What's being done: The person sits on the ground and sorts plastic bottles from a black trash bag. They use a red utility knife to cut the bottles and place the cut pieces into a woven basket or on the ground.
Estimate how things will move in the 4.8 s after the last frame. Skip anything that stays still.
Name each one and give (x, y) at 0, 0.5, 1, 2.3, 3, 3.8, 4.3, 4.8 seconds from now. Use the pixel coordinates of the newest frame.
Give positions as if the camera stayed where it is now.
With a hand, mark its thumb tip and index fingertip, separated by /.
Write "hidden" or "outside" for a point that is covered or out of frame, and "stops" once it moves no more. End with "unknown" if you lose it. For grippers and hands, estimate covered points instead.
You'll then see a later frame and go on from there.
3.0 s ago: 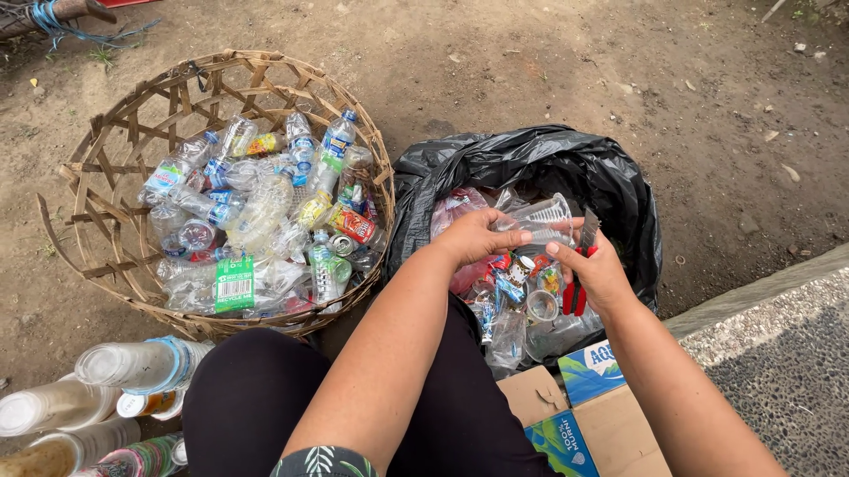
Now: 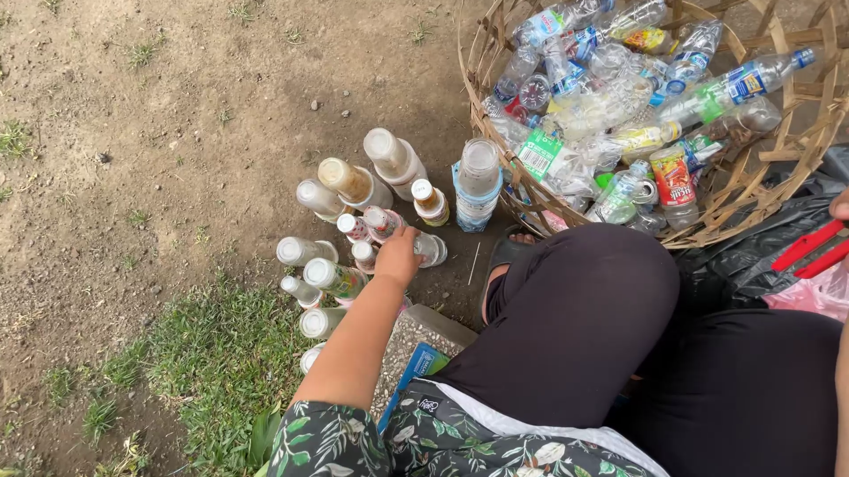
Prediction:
red utility knife: hidden hidden (830, 252) outside hidden hidden hidden hidden

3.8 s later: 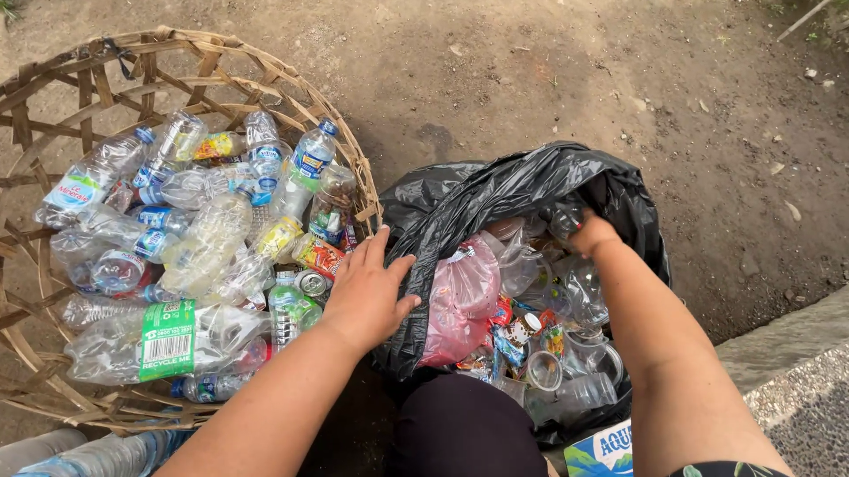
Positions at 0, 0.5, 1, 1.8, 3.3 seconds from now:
red utility knife: hidden hidden hidden (519, 309) (490, 298)
clear plastic cup: (566, 221) (559, 217) (567, 229) (439, 270) (425, 275)
left hand: (414, 301)/(407, 261) (409, 294)/(401, 255) (409, 288)/(401, 252) (466, 251)/(435, 240) (429, 284)/(404, 248)
right hand: (566, 240)/(575, 218) (560, 238)/(579, 211) (571, 252)/(585, 233) (485, 293)/(489, 261) (461, 289)/(460, 287)

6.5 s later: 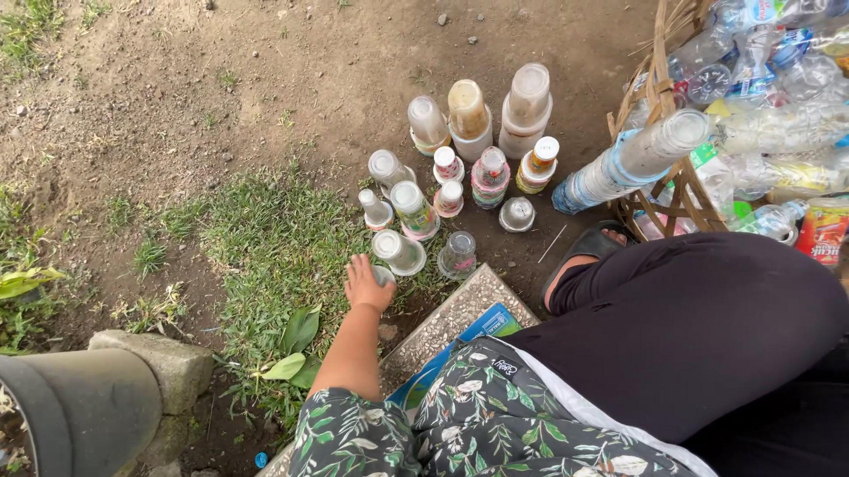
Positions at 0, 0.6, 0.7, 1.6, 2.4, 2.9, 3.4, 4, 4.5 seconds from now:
red utility knife: hidden outside outside (636, 202) (590, 215) (594, 214) (578, 244) (580, 237) (609, 214)
clear plastic cup: (379, 278) (407, 292) stops
tall clear plastic cup: hidden (827, 137) (790, 156) (576, 232) (547, 239) (542, 224) (527, 252) (529, 248) (503, 189)
left hand: (387, 284)/(359, 256) (693, 253)/(663, 148) (769, 256)/(746, 123) (596, 292)/(561, 194) (554, 275)/(530, 213) (542, 252)/(526, 217) (490, 248)/(512, 254) (503, 249)/(510, 241) (481, 200)/(468, 189)

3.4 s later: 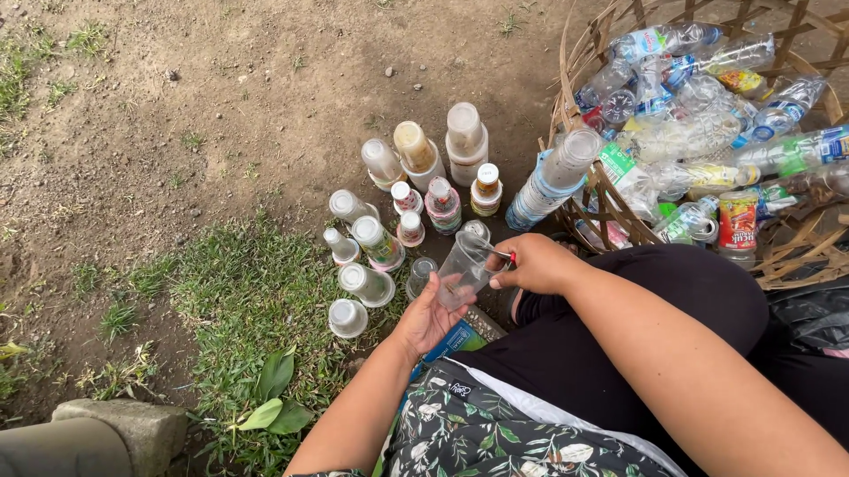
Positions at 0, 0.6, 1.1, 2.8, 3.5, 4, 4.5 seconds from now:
red utility knife: (508, 258) (508, 251) (527, 228) (699, 139) outside outside outside
tall clear plastic cup: (466, 270) (467, 267) (438, 215) hidden hidden hidden hidden
left hand: (432, 271)/(455, 274) (444, 270)/(452, 263) (418, 228)/(407, 218) unknown
right hand: (494, 284)/(494, 272) (493, 274)/(495, 269) (500, 241)/(503, 212) (684, 104)/(673, 84) outside outside outside

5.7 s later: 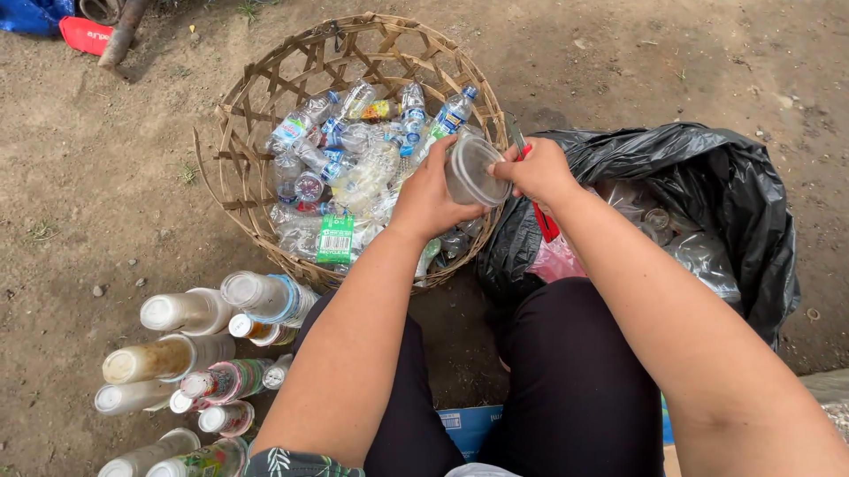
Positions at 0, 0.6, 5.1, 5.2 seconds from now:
red utility knife: (533, 186) (511, 189) (524, 236) (513, 225)
clear cup with brown residue: (476, 171) (458, 188) (152, 366) (159, 364)
left hand: (485, 208)/(458, 142) (481, 218)/(448, 165) (171, 363)/(134, 351) (174, 365)/(138, 352)
right hand: (493, 172)/(502, 169) (474, 182)/(482, 181) (502, 189)/(472, 158) (486, 173)/(467, 167)

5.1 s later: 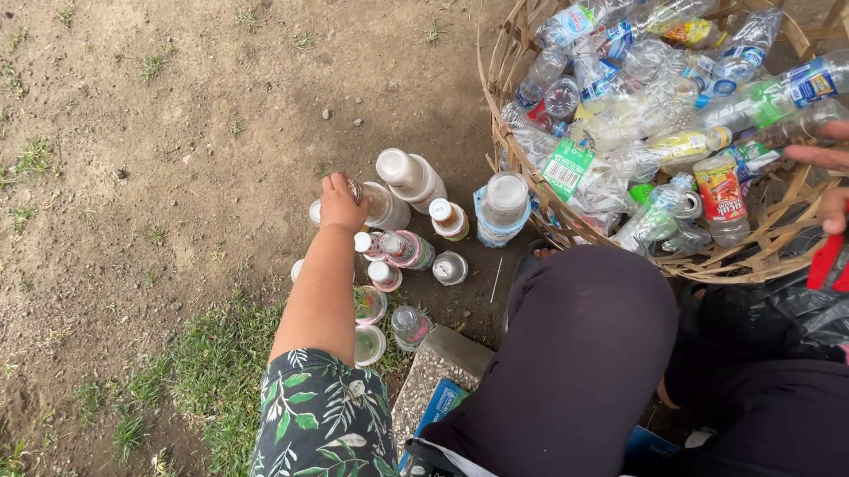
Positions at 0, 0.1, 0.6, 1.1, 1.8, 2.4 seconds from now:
red utility knife: (830, 258) (844, 240) (804, 137) outside outside outside
right hand: (848, 182)/(822, 119) outside/(824, 131) (772, 134)/(780, 124) outside outside outside

